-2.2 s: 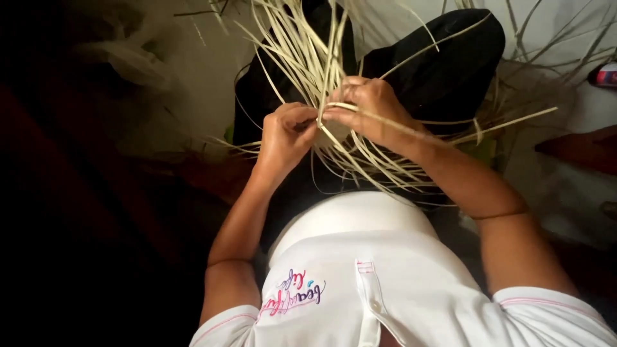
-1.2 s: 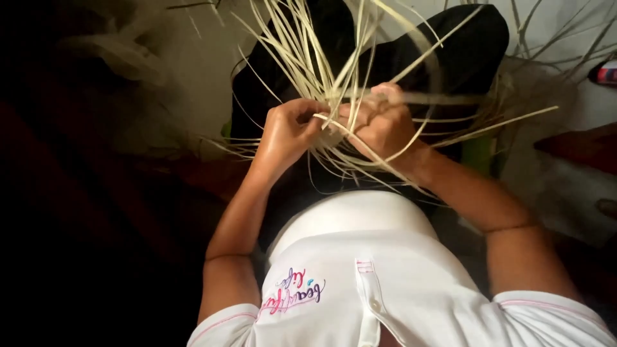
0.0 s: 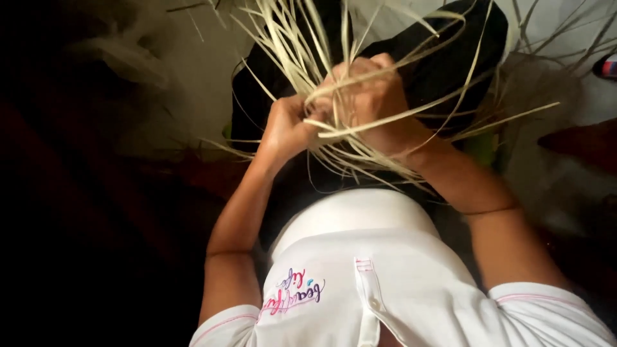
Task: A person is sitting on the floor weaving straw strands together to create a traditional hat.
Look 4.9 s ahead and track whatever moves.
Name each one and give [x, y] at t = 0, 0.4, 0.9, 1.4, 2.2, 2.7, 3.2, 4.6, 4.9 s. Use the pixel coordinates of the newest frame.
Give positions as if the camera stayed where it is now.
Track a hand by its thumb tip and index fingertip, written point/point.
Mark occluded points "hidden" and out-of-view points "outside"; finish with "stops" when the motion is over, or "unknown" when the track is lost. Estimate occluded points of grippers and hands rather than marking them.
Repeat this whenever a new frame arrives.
partly woven straw hat: [328, 130] [321, 128] [324, 121] [279, 109] [295, 91] [300, 98] [304, 105] [311, 98] [311, 98]
left hand: [323, 115]/[325, 120] [323, 106]/[322, 114] [332, 101]/[317, 105] [316, 70]/[315, 73] outside [280, 90]/[277, 84] [287, 98]/[286, 102] [314, 150]/[303, 160] [313, 149]/[302, 160]
right hand: [318, 91]/[326, 91] [334, 125]/[349, 132] [323, 136]/[339, 103] [580, 136]/[566, 164] [318, 135]/[302, 96] [314, 138]/[305, 93] [471, 212]/[477, 177] outside outside

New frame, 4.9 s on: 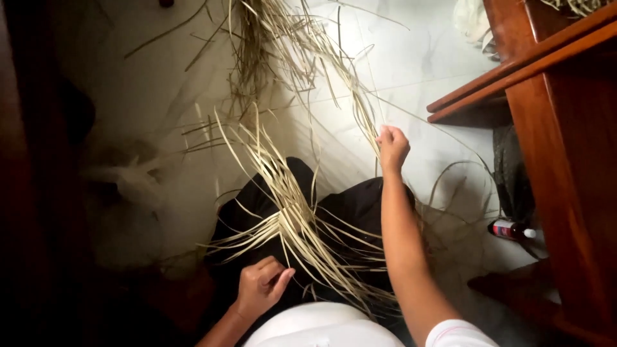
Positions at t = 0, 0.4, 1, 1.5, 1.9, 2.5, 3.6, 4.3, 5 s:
single straw strand: hidden [402, 149] [386, 246] [313, 250] [305, 233] [313, 241] [441, 189] [344, 234] [265, 227]
left hand: [291, 269]/[281, 278] [298, 294]/[292, 291] [295, 252]/[294, 248] [303, 255]/[312, 250] [283, 241]/[286, 238] [305, 260]/[310, 261] [164, 226]/[153, 209] [308, 253]/[318, 249] [236, 223]/[232, 212]
right hand: [386, 130]/[383, 130] [402, 174]/[396, 170] [480, 243]/[477, 241] [320, 252]/[314, 249] [324, 244]/[325, 228] [331, 222]/[332, 221] [451, 194]/[445, 187] [408, 204]/[413, 199] [289, 220]/[292, 219]

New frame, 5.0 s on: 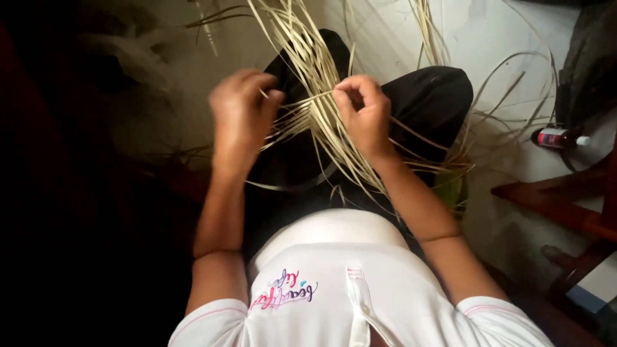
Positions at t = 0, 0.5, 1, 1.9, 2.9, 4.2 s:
partly woven straw hat: [324, 112] [326, 110] [327, 125] [328, 132] [329, 134] [332, 138]
single straw strand: [308, 99] [342, 120] [328, 107] [356, 126] hidden hidden
left hand: [275, 95]/[271, 78] [315, 97]/[316, 101] [314, 112]/[313, 115] [313, 128]/[320, 122] [319, 124]/[323, 121] [330, 122]/[332, 117]
right hand: [337, 92]/[341, 91] [373, 64]/[376, 69] [343, 104]/[348, 99] [374, 68]/[370, 59] [327, 111]/[325, 111] [339, 121]/[345, 124]

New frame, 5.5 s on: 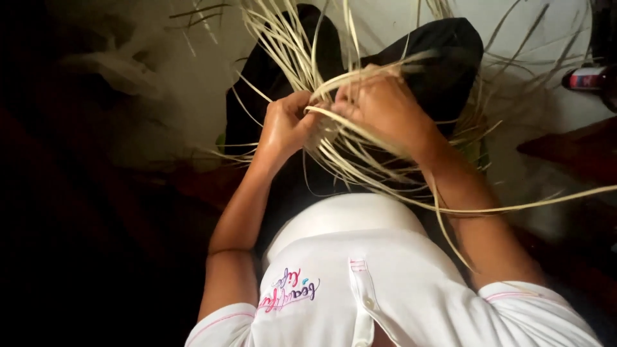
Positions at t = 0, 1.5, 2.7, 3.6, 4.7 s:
partly woven straw hat: [323, 125] [322, 120] [313, 101] stops
left hand: [321, 110]/[321, 113] [206, 43]/[217, 33] [281, 111]/[283, 106] [312, 143]/[308, 146] [313, 136]/[305, 141]
right hand: [332, 101]/[344, 103] [322, 150]/[346, 149] unknown

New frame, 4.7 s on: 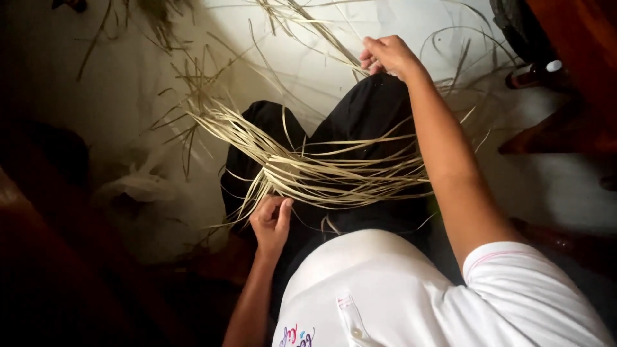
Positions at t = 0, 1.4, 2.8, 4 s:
single straw strand: [353, 29] [347, 126] [401, 205] [298, 173]
left hand: [291, 200]/[287, 205] [245, 133]/[250, 129] [100, 233]/[90, 209] [180, 220]/[164, 215]
right hand: [368, 44]/[365, 61] [394, 122]/[386, 122] [458, 61]/[468, 45] [325, 178]/[331, 174]

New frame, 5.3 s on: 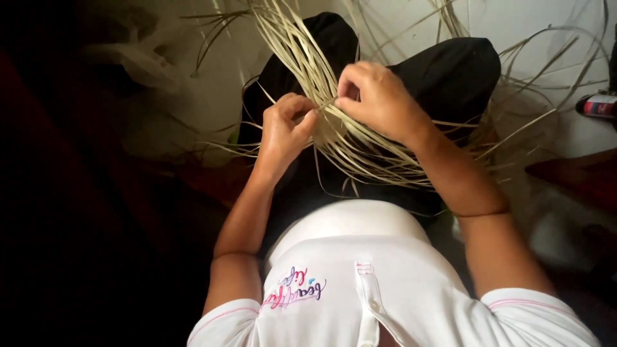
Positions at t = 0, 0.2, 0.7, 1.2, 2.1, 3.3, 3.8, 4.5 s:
partly woven straw hat: [330, 125] [330, 127] [333, 130] [335, 132] [345, 135] [342, 141] [341, 130] [339, 129]
left hand: [314, 115]/[316, 113] [316, 119]/[318, 115] [316, 124]/[319, 122] [320, 122]/[326, 119] [332, 122]/[333, 120] [346, 110]/[337, 125] [339, 123]/[331, 129] [233, 38]/[248, 47]
right hand: [343, 99]/[349, 98] [342, 115]/[349, 113] [348, 79]/[357, 66] [327, 118]/[343, 122] [342, 104]/[343, 104] [345, 138]/[355, 141] [323, 152]/[316, 136] [347, 158]/[343, 140]

